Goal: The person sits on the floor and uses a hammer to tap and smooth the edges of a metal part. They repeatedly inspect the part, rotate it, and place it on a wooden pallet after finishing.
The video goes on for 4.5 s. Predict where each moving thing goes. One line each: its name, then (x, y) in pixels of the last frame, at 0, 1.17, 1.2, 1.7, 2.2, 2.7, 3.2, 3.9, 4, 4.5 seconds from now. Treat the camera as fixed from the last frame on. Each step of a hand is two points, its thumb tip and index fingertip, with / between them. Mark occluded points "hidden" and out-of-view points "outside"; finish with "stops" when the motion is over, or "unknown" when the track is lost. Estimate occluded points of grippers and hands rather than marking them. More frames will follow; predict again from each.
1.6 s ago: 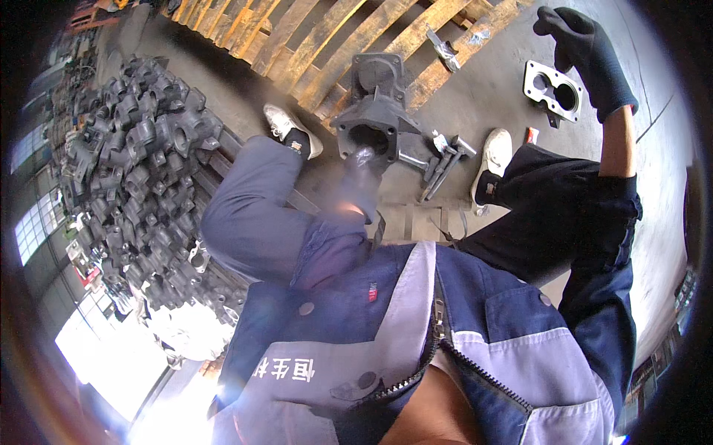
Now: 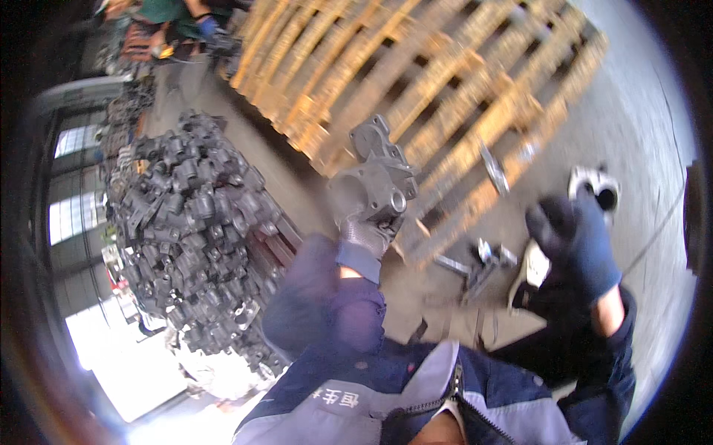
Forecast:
dark gray cast metal housing: (375, 176) (299, 52) stops
dark gray cast metal housing: hidden (285, 282) (285, 282) (290, 275) (307, 280) (293, 255) (404, 173) (430, 214) stops
left hand: (366, 191)/(381, 181) (376, 328)/(376, 318) (378, 333)/(379, 323) (280, 281)/(279, 282) (296, 288)/(295, 284) (271, 263)/(270, 256) (393, 184)/(392, 176) (386, 223)/(384, 221) (390, 221)/(389, 224) (404, 210)/(400, 213)
right hand: (539, 216)/(549, 222) (499, 245)/(504, 238) (503, 246)/(506, 241) (543, 245)/(546, 239) (489, 276)/(493, 269) (509, 221)/(513, 201) (528, 204)/(528, 193) (499, 246)/(500, 242) (494, 242)/(499, 241) (468, 213)/(466, 222)

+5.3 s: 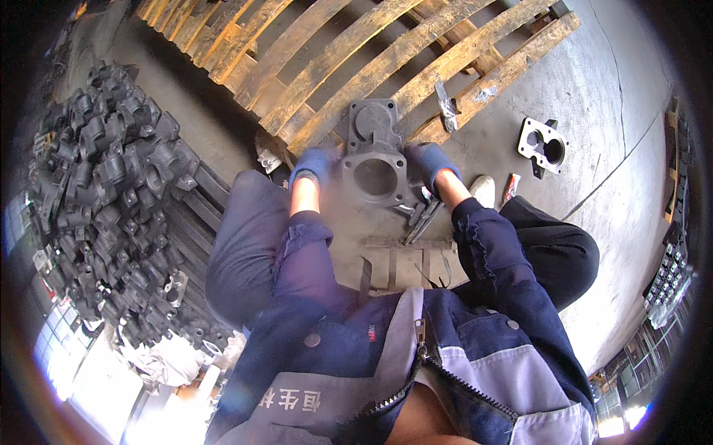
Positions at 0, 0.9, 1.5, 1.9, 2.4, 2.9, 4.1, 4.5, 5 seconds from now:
dark gray cast metal housing: (373, 154) (316, 116) (347, 112) (353, 122) (354, 139) (353, 117) (393, 112) (414, 106) (414, 102)
left hand: (331, 141)/(324, 147) (218, 134)/(228, 130) (285, 139)/(250, 115) (285, 145)/(247, 116) (270, 139)/(258, 124) (257, 138)/(256, 112) (251, 135)/(260, 58) (311, 135)/(283, 58) (275, 114)/(322, 113)
right hand: (397, 144)/(404, 159) (424, 122)/(420, 107) (483, 129)/(469, 98) (438, 169)/(458, 110) (411, 164)/(420, 132) (461, 133)/(454, 123) (455, 81)/(437, 101) (457, 110)/(454, 77) (486, 100)/(474, 69)

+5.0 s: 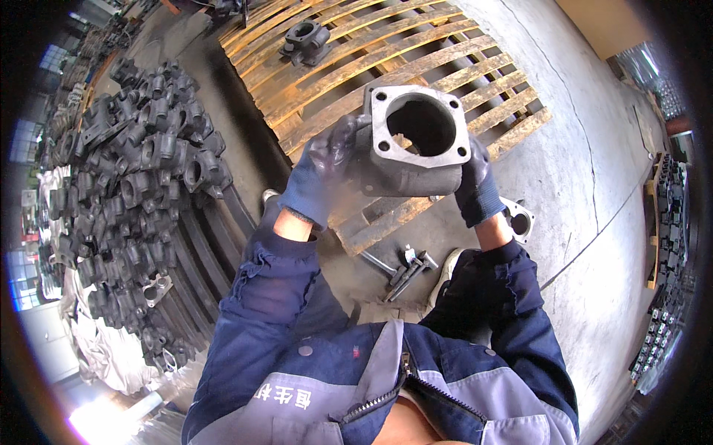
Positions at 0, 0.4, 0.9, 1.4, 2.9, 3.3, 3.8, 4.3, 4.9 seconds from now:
dark gray cast metal housing: (410, 142) (391, 159) (375, 191) (385, 193) (387, 191) (390, 192) (396, 165) (376, 134) (364, 147)
left hand: (349, 123)/(362, 142) (345, 134)/(347, 140) (342, 161)/(342, 167) (343, 167)/(345, 172) (362, 175)/(360, 169) (353, 157)/(343, 171) (322, 124)/(345, 151) (305, 106)/(344, 116) (366, 145)/(364, 130)
right hand: (449, 147)/(444, 132) (418, 172)/(412, 160) (386, 210)/(387, 194) (412, 199)/(401, 193) (401, 206)/(388, 193) (398, 214)/(393, 190) (446, 173)/(424, 172) (429, 183)/(430, 136) (394, 211)/(424, 149)

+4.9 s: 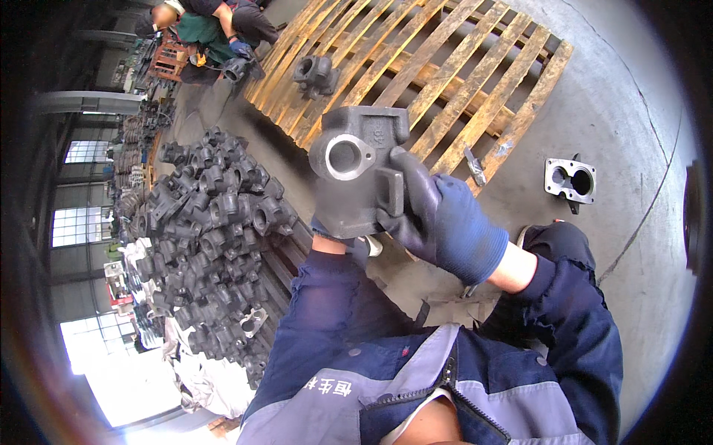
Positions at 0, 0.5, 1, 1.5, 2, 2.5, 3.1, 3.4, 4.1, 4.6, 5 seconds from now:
dark gray cast metal housing: (358, 169) (378, 168) (424, 198) (431, 215) (432, 213) (428, 200) (436, 203) (428, 204) (438, 196) (435, 196) (429, 200)
steel hammer with cylindrical head: (472, 270) (472, 270) (472, 270) (472, 270) (472, 270) (472, 270) (494, 265) (491, 257) (420, 224) (353, 231) (382, 216)
left hand: (369, 162)/(365, 149) (405, 174)/(401, 137) (374, 156)/(388, 166) (400, 184)/(409, 195) (419, 242)/(421, 248) (390, 204)/(392, 199) (399, 214)/(398, 211) (400, 205)/(400, 203) (402, 186)/(408, 188) (401, 190)/(407, 192) (402, 198)/(408, 200)
right hand: (393, 221)/(399, 155) (404, 212)/(415, 163) (463, 172)/(461, 184) (461, 199)/(465, 210) (444, 185)/(451, 168) (506, 241)/(508, 242) (488, 264)/(488, 269) (504, 247)/(498, 252) (445, 177)/(432, 174) (435, 177)/(432, 183) (440, 174)/(439, 174)

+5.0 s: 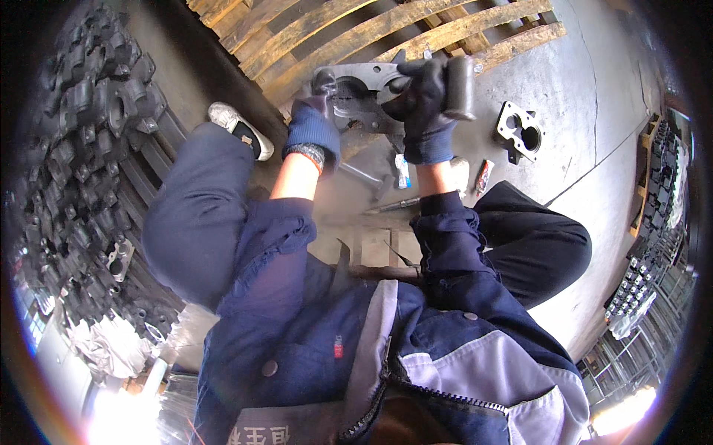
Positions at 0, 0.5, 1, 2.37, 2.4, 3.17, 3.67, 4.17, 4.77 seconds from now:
dark gray cast metal housing: (364, 97) (361, 101) (361, 103) (366, 88) (372, 87) (349, 98) (358, 92) stops
steel hammer with cylindrical head: (443, 89) (488, 97) (514, 106) (565, 204) (557, 192) (462, 123) (485, 163) (449, 147) (447, 99)
dark steel chisel: (396, 206) (396, 206) (396, 206) (396, 206) (396, 206) (396, 206) (396, 206) (400, 211) (410, 215)
left hand: (331, 85)/(332, 90) (321, 104)/(311, 100) (317, 122)/(311, 104) (317, 96)/(322, 97) (314, 84)/(323, 85) (315, 56)/(309, 63) (337, 61)/(337, 61) (394, 205)/(391, 201) (413, 205)/(412, 205)
right hand: (422, 65)/(412, 65) (478, 77)/(463, 72) (519, 87)/(503, 69) (441, 109)/(434, 112) (431, 106)/(427, 110) (383, 130)/(381, 128) (442, 143)/(440, 143) (416, 186)/(414, 186) (435, 161)/(432, 163)

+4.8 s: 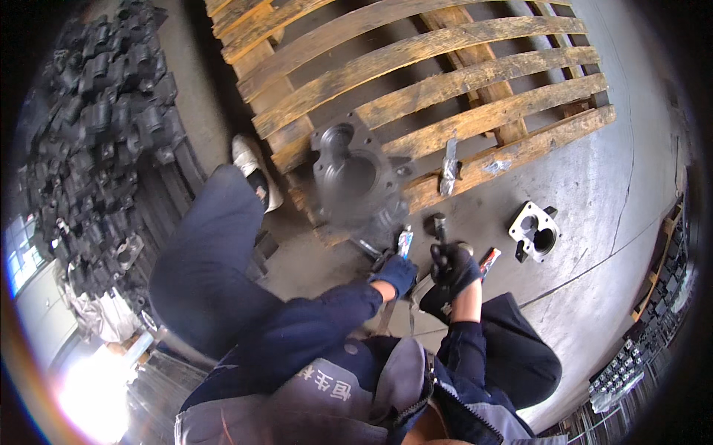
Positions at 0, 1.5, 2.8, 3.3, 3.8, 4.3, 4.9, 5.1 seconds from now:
steel hammer with cylindrical head: (439, 239) (411, 302) (334, 145) (401, 244) hidden (391, 200) hidden (345, 169)
dark steel chisel: (403, 285) (329, 97) (337, 113) (338, 101) (364, 108) (298, 95) (360, 98) (385, 113)
left hand: (409, 276)/(408, 275) (327, 70)/(347, 78) (330, 79)/(337, 85) (332, 79)/(339, 84) (355, 81)/(370, 88) (331, 97)/(324, 97) (363, 86)/(367, 84) (373, 88)/(385, 88)
right hand: (439, 243)/(434, 246) (402, 341)/(390, 312) (338, 204)/(348, 185) (383, 296)/(371, 267) outside/(324, 319) (377, 257)/(370, 245) outside (350, 218)/(359, 196)

